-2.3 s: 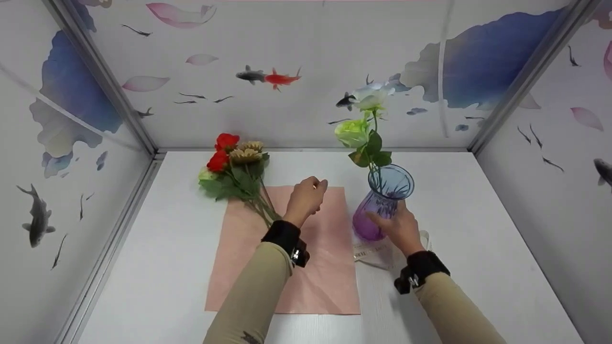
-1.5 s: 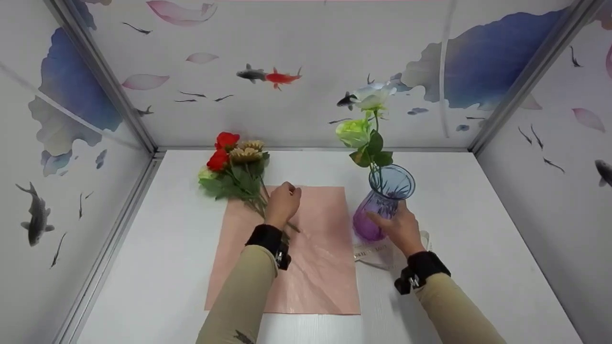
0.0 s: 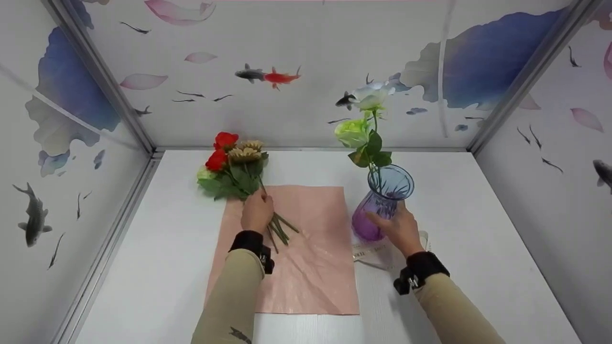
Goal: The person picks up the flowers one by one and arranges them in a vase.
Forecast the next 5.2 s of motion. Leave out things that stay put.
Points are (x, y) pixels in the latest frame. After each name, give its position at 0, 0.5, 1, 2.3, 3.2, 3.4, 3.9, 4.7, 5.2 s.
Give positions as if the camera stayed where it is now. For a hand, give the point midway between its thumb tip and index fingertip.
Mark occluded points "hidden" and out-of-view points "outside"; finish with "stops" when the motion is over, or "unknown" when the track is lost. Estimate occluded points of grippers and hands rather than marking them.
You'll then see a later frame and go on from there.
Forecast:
cream sunflower with long stem: (245, 158) (245, 158) (245, 158) (246, 158) (247, 159) (247, 159) (258, 156) (255, 148) (254, 144)

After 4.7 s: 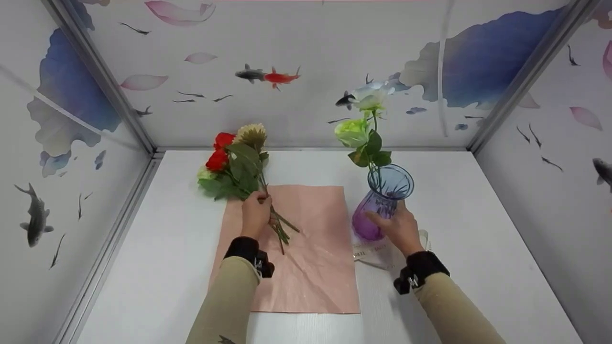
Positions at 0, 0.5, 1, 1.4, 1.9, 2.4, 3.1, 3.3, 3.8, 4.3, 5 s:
cream sunflower with long stem: (255, 148) (254, 144) (259, 140) (261, 138) (271, 133) (289, 123) (317, 115) (319, 113) (316, 108) (302, 103) (292, 97)
left hand: (276, 197) (282, 193) (290, 189) (295, 185) (305, 180) (318, 174) (341, 172) (344, 170) (348, 164) (347, 156) (342, 149)

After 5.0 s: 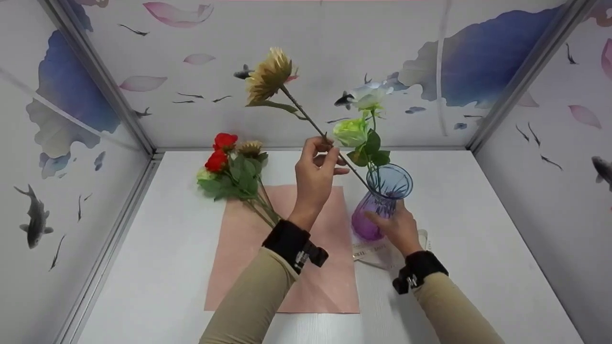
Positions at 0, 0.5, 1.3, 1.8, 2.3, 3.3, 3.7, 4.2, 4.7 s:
cream sunflower with long stem: (291, 97) (282, 100) (314, 110) (320, 117) (328, 128) (330, 133) (327, 133) (330, 141) (334, 136)
left hand: (340, 148) (337, 146) (357, 160) (361, 164) (365, 171) (368, 176) (367, 178) (366, 179) (368, 173)

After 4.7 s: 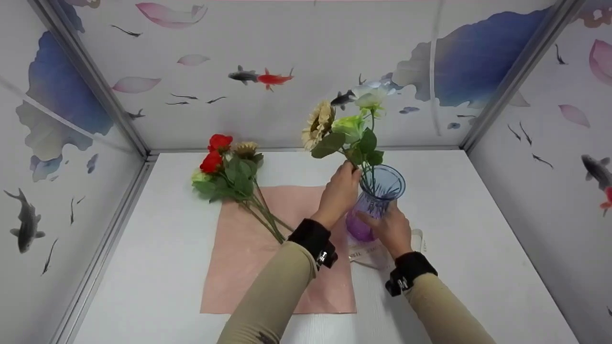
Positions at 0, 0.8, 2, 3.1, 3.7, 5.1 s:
cream sunflower with long stem: (329, 137) (341, 122) (343, 122) (348, 154) stops
left hand: (363, 173) (367, 170) (364, 178) (340, 191) (309, 193) (276, 203)

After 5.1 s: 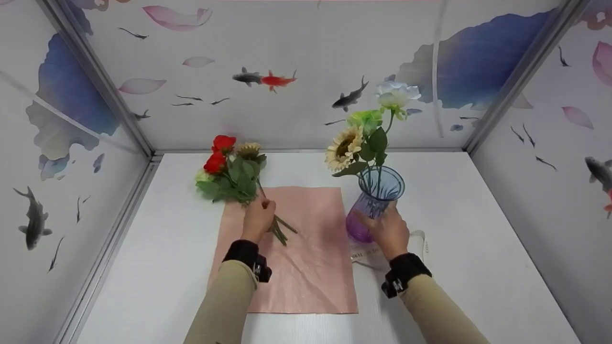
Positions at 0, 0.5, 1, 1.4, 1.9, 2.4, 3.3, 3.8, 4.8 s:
cream sunflower with broad leaves: (251, 157) (251, 157) (251, 157) (251, 157) (251, 157) (251, 157) (255, 163) (257, 166) (261, 167)
left hand: (279, 203) (279, 208) (280, 214) (284, 215) (288, 218) (288, 216) (273, 201) (281, 201) (280, 196)

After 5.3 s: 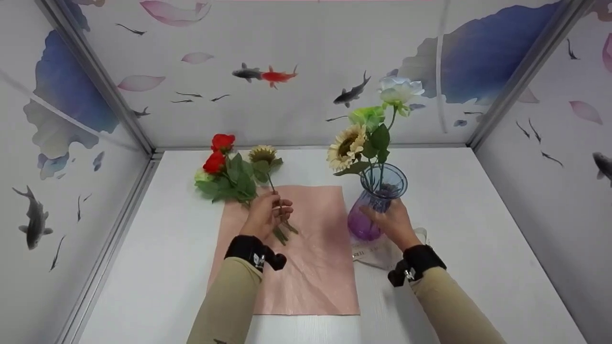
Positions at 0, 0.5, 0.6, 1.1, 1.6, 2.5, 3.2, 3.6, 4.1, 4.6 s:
cream sunflower with broad leaves: (265, 166) (260, 163) (259, 162) (263, 153) (257, 136) (254, 123) (237, 135) (230, 144) (227, 148) (246, 154)
left hand: (286, 195) (289, 195) (290, 194) (294, 191) (294, 181) (311, 175) (316, 172) (316, 170) (317, 170) (333, 175)

